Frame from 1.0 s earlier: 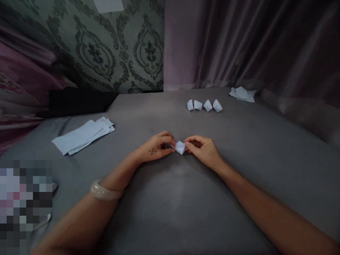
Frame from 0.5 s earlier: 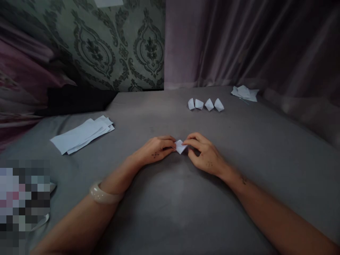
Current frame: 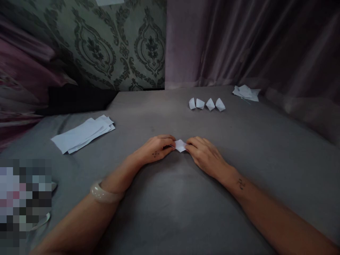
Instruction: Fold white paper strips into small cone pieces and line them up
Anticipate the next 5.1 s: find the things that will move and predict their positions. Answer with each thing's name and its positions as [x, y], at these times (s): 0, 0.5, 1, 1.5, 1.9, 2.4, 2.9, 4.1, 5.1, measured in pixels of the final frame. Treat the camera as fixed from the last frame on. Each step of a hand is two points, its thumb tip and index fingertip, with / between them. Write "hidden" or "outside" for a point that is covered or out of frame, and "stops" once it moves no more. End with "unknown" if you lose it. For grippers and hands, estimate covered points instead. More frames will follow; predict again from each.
folded white paper cone: [180, 146] [181, 144] [183, 146] [184, 146] [183, 145] [183, 146] [180, 138] [175, 139] [177, 141]
left hand: [175, 149]/[178, 149] [177, 145]/[178, 147] [180, 145]/[178, 146] [180, 145]/[176, 146] [181, 147]/[176, 146] [181, 141]/[177, 129] [183, 141]/[182, 143] [170, 129]/[172, 136] [175, 137]/[179, 133]
right hand: [190, 149]/[185, 150] [187, 148]/[186, 150] [188, 146]/[189, 149] [188, 147]/[190, 151] [189, 146]/[194, 146] [188, 149]/[184, 150] [182, 144]/[183, 146] [175, 148]/[176, 156] [180, 143]/[176, 144]

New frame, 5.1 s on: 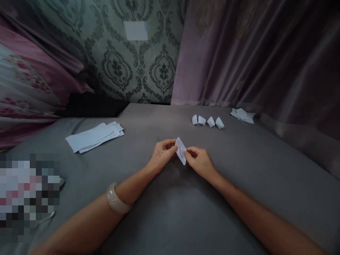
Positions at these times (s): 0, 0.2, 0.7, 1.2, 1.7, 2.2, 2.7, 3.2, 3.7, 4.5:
folded white paper cone: [181, 151] [178, 150] [174, 151] [175, 152] [176, 151] [175, 152] [168, 146] [170, 146] [170, 147] [170, 148]
left hand: [180, 147]/[183, 143] [179, 147]/[182, 143] [177, 144]/[178, 143] [174, 143]/[175, 147] [174, 146]/[174, 152] [172, 151]/[173, 153] [165, 146]/[169, 146] [166, 146]/[169, 144] [168, 142]/[168, 147] [166, 145]/[169, 146]
right hand: [183, 153]/[180, 153] [181, 149]/[178, 154] [176, 148]/[176, 155] [177, 147]/[176, 154] [177, 147]/[177, 154] [177, 150]/[178, 156] [174, 160]/[167, 155] [175, 156]/[175, 157] [180, 155]/[176, 159] [177, 157]/[176, 161]

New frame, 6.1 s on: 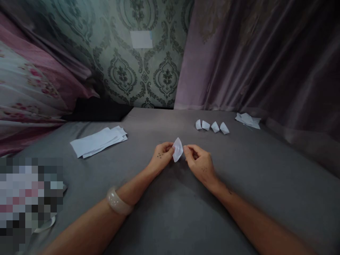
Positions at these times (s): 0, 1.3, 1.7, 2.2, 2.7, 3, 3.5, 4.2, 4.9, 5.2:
folded white paper cone: [177, 149] [180, 155] [178, 154] [173, 149] [177, 142] [190, 126] [189, 123] stops
left hand: [176, 148]/[180, 147] [179, 152]/[180, 154] [177, 150]/[177, 154] [172, 148]/[173, 148] [170, 140]/[168, 139] [168, 141]/[165, 140] [166, 142]/[166, 141] [165, 143]/[167, 141] [115, 134]/[111, 130] [117, 141]/[104, 138]
right hand: [184, 149]/[182, 150] [182, 151]/[180, 154] [182, 150]/[180, 151] [176, 160]/[174, 162] [180, 152]/[178, 153] [191, 132]/[189, 133] [190, 128]/[189, 127] [185, 146]/[183, 143] [176, 173]/[171, 168] [176, 173]/[171, 167]

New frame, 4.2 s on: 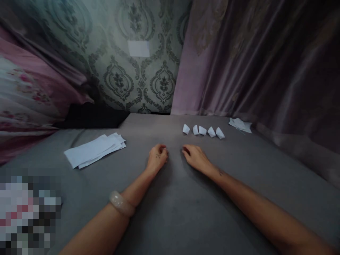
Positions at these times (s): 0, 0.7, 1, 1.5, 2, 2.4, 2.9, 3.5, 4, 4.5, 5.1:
white paper sheet: [89, 151] [89, 151] [92, 148] [94, 148] [153, 140] [180, 171] [186, 172] [182, 165] stops
left hand: [166, 149]/[167, 147] [115, 142]/[110, 137] [116, 148]/[102, 145] [105, 147]/[103, 145] [148, 132]/[152, 129] [179, 162]/[180, 162] [170, 167]/[178, 165] [172, 168]/[170, 174] [170, 166]/[167, 172] [170, 174]/[182, 164] [171, 168]/[173, 163]
right hand: [185, 152]/[183, 149] [178, 179]/[173, 174] [179, 180]/[173, 174] [179, 180]/[173, 174] [183, 171]/[177, 169] [189, 168]/[187, 169] [199, 168]/[190, 167] [191, 168]/[189, 173] [190, 165]/[194, 172] [192, 173]/[176, 163] [193, 170]/[184, 159]

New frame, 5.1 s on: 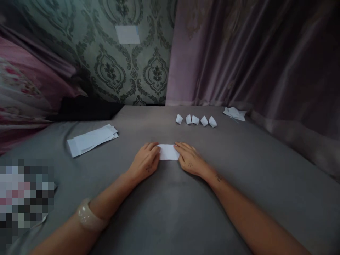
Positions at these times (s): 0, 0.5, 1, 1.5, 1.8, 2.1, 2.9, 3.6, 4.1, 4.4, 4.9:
white paper sheet: [168, 152] [170, 150] [174, 155] [171, 160] [170, 157] [168, 158] [168, 158] [167, 155] stops
left hand: [160, 155]/[163, 150] [166, 159]/[168, 159] [162, 155]/[170, 152] [161, 161]/[170, 159] [163, 158]/[167, 156] [160, 160]/[166, 157] [159, 164]/[162, 158] [162, 161]/[163, 163] [160, 153]/[160, 160] stops
right hand: [181, 156]/[173, 146] [182, 154]/[173, 146] [183, 157]/[172, 152] [185, 162]/[171, 153] [182, 161]/[168, 152] [182, 162]/[168, 153] [182, 165]/[170, 156] [171, 165]/[166, 159] [172, 151]/[174, 158] stops

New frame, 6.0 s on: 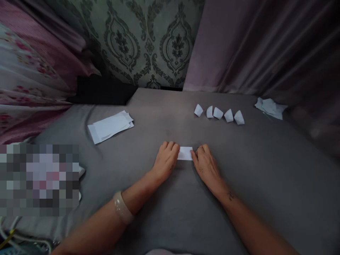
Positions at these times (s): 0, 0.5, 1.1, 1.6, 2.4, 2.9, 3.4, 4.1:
white paper sheet: [185, 153] [184, 154] [183, 155] [183, 154] [182, 144] [182, 147] [178, 146] [177, 146]
left hand: [179, 151]/[179, 152] [177, 161]/[178, 160] [168, 167]/[176, 161] [167, 157]/[175, 156] [174, 145]/[171, 145] [181, 153]/[181, 146] [174, 154]/[180, 150] [177, 161]/[179, 160]
right hand: [192, 151]/[194, 155] [185, 167]/[182, 160] [176, 172]/[176, 158] [190, 168]/[190, 163] [187, 151]/[186, 154] [188, 150]/[186, 149] [189, 154]/[180, 151] [185, 157]/[183, 155]

